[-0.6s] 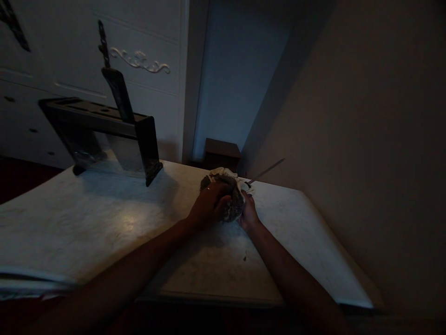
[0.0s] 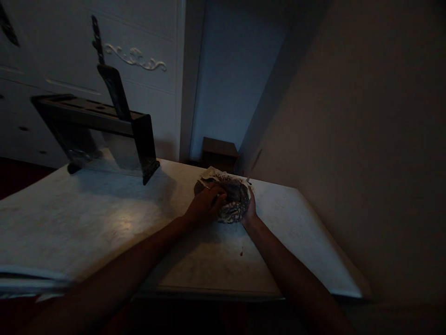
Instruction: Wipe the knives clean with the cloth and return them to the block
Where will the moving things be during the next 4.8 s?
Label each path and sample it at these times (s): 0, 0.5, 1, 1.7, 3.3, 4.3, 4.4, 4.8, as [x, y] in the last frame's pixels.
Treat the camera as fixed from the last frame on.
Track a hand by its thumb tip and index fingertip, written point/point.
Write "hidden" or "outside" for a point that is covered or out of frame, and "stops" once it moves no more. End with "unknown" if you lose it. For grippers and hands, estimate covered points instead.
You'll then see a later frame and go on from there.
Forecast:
black-handled sharpening steel: [248, 181] [245, 177] [248, 181] [245, 183] [222, 179] [237, 185] [235, 185] [217, 178]
patterned cloth: [230, 198] [224, 199] [221, 201] [220, 201] [212, 200] [220, 197] [220, 196] [221, 194]
left hand: [225, 196]/[224, 197] [225, 199]/[220, 190] [220, 192]/[216, 188] [215, 184]/[214, 176] [181, 168]/[186, 167] [209, 178]/[206, 169] [208, 176]/[204, 167] [188, 160]/[184, 164]
right hand: [242, 185]/[228, 183] [231, 188]/[228, 186] [229, 191]/[228, 190] [234, 187]/[228, 189] [238, 196]/[235, 191] [234, 188]/[232, 184] unknown

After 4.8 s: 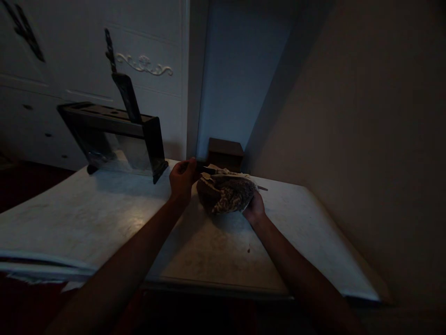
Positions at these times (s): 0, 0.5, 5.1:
black-handled sharpening steel: [223, 176] [207, 169] [97, 91]
left hand: [195, 158]/[191, 163] [176, 153]/[174, 162] [103, 63]/[102, 66]
right hand: [244, 186]/[238, 183] [252, 182]/[248, 179] [233, 190]/[228, 190]

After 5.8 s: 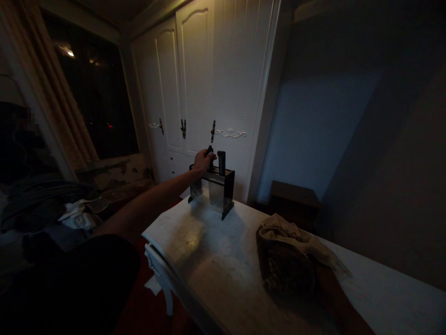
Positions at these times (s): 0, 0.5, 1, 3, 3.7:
patterned cloth: [289, 257] [289, 258] [289, 259] outside outside
left hand: [214, 153]/[214, 155] [212, 154]/[214, 154] [206, 155]/[209, 152] [349, 301]/[364, 312] [431, 320]/outside
right hand: [300, 253]/[299, 254] [300, 253]/[299, 251] [300, 254]/[297, 250] outside outside

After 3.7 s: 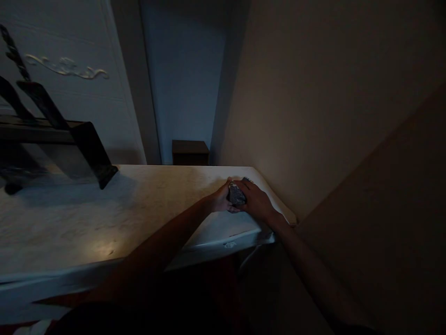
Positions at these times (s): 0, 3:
patterned cloth: [237, 194] [261, 190]
left hand: [230, 178]/[245, 193] outside

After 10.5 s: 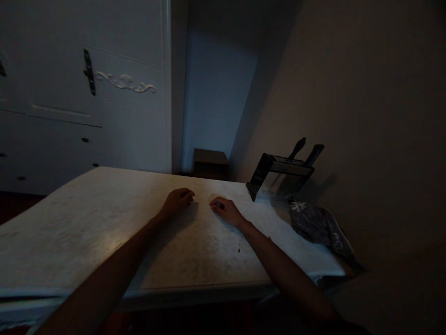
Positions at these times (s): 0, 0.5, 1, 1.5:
left hand: [195, 194]/[194, 197] [195, 194]/[195, 198] [190, 191]/[190, 194] [189, 189]/[187, 192]

